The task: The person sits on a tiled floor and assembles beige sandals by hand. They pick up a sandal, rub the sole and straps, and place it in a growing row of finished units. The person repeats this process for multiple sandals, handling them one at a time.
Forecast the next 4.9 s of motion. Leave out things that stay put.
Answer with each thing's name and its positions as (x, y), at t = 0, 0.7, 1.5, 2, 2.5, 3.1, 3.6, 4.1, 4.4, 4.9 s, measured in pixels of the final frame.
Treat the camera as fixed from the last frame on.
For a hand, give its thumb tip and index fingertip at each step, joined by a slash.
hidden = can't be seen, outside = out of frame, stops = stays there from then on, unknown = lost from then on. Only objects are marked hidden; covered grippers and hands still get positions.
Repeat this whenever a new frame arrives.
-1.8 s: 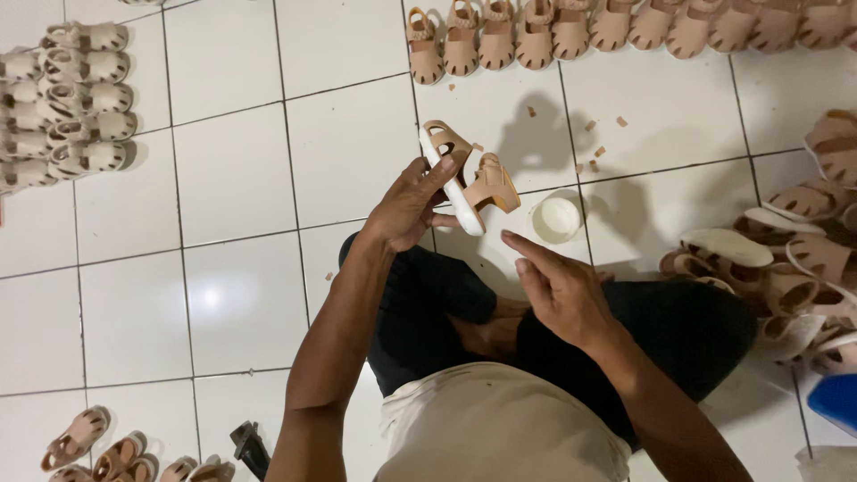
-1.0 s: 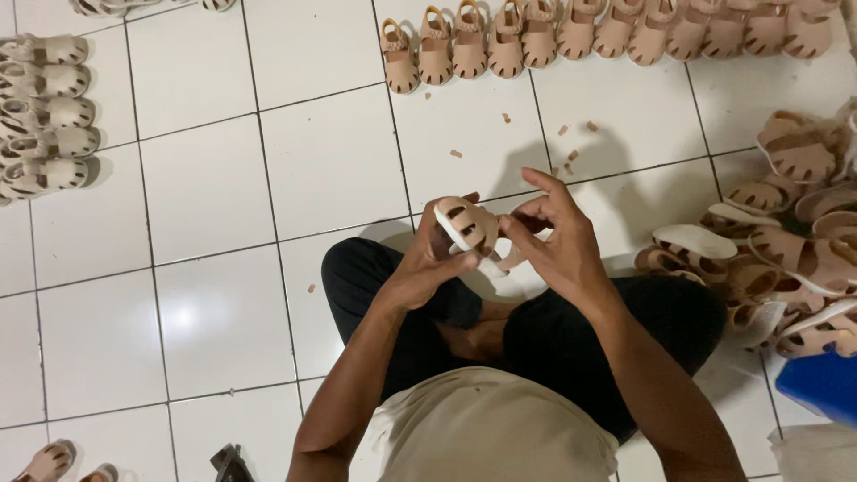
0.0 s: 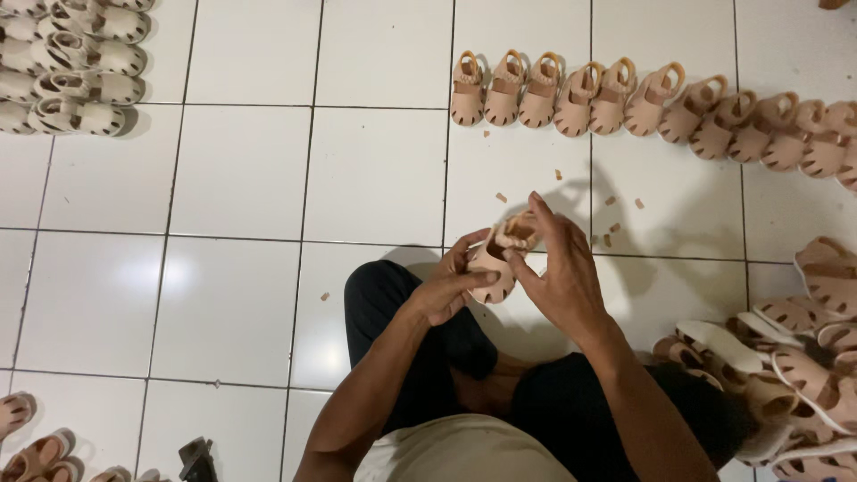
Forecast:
beige sandal with white sole: (502, 256) (416, 117) (439, 101) stops
beige sandal with white sole: hidden hidden (704, 348) (677, 295) (585, 269) (552, 256) (530, 277) (521, 278) (553, 306) (543, 300)
left hand: (495, 275)/(492, 232) (438, 139)/(397, 104) (445, 186)/(446, 196) (519, 249)/(521, 240) (543, 290)/(548, 228) (539, 297)/(543, 260) (525, 313)/(536, 279) (511, 316)/(524, 280) (536, 345)/(557, 310) (527, 338)/(556, 293)
right hand: (512, 257)/(537, 195) (564, 318)/(619, 280) (679, 354)/(720, 301) (704, 297)/(758, 269) (652, 299)/(674, 244) (592, 263)/(644, 214) (566, 286)/(577, 261) (544, 315)/(567, 311) (585, 293)/(630, 235) (612, 327)/(599, 301)

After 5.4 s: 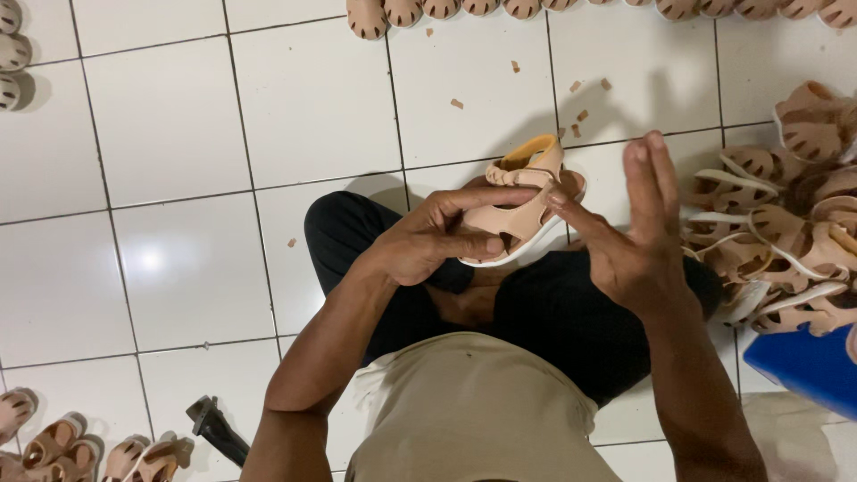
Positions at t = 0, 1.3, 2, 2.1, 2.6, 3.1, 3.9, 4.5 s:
beige sandal with white sole: (520, 208) (520, 210) (491, 176) (479, 162) (479, 125) (486, 142) (493, 150) (488, 144)
left hand: (504, 251)/(531, 194) (476, 189)/(491, 197) (474, 136)/(471, 130) (463, 117)/(462, 107) (458, 79)/(448, 73) (466, 98)/(464, 94) (480, 108)/(481, 104) (468, 103)/(472, 97)
right hand: (598, 202)/(555, 195) (566, 193)/(633, 106) (543, 208)/(596, 149) (533, 198)/(553, 155) (516, 217)/(535, 211) (536, 227)/(528, 202) (523, 210)/(516, 189) (546, 222)/(540, 198)

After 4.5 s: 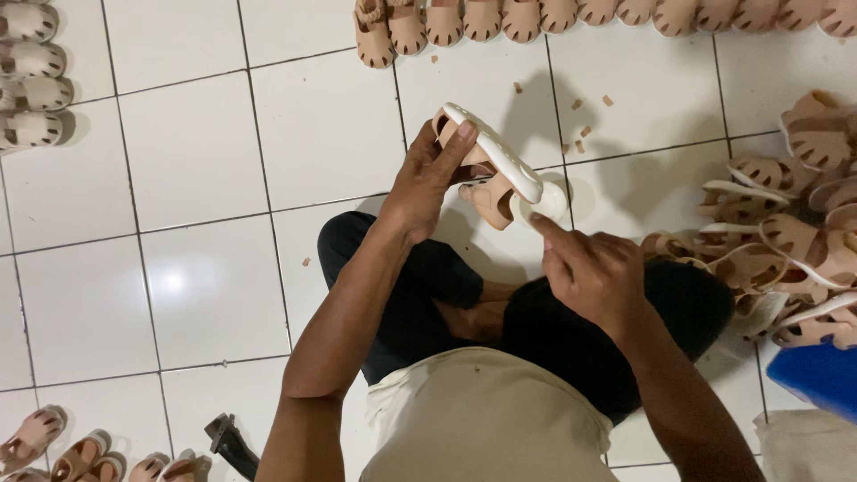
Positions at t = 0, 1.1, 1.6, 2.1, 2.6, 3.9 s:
beige sandal with white sole: (490, 163) (496, 167) (502, 192) (523, 198) (395, 130) (339, 55)
left hand: (469, 125)/(475, 119) (480, 127)/(482, 130) (463, 195)/(437, 148) (500, 269)/(515, 235) (422, 151)/(383, 129) (399, 150)/(402, 149)
right hand: (551, 237)/(544, 213) (529, 218)/(519, 199) (530, 191)/(560, 142) (553, 178)/(558, 140) (560, 160)/(579, 127) (718, 196)/(724, 140)

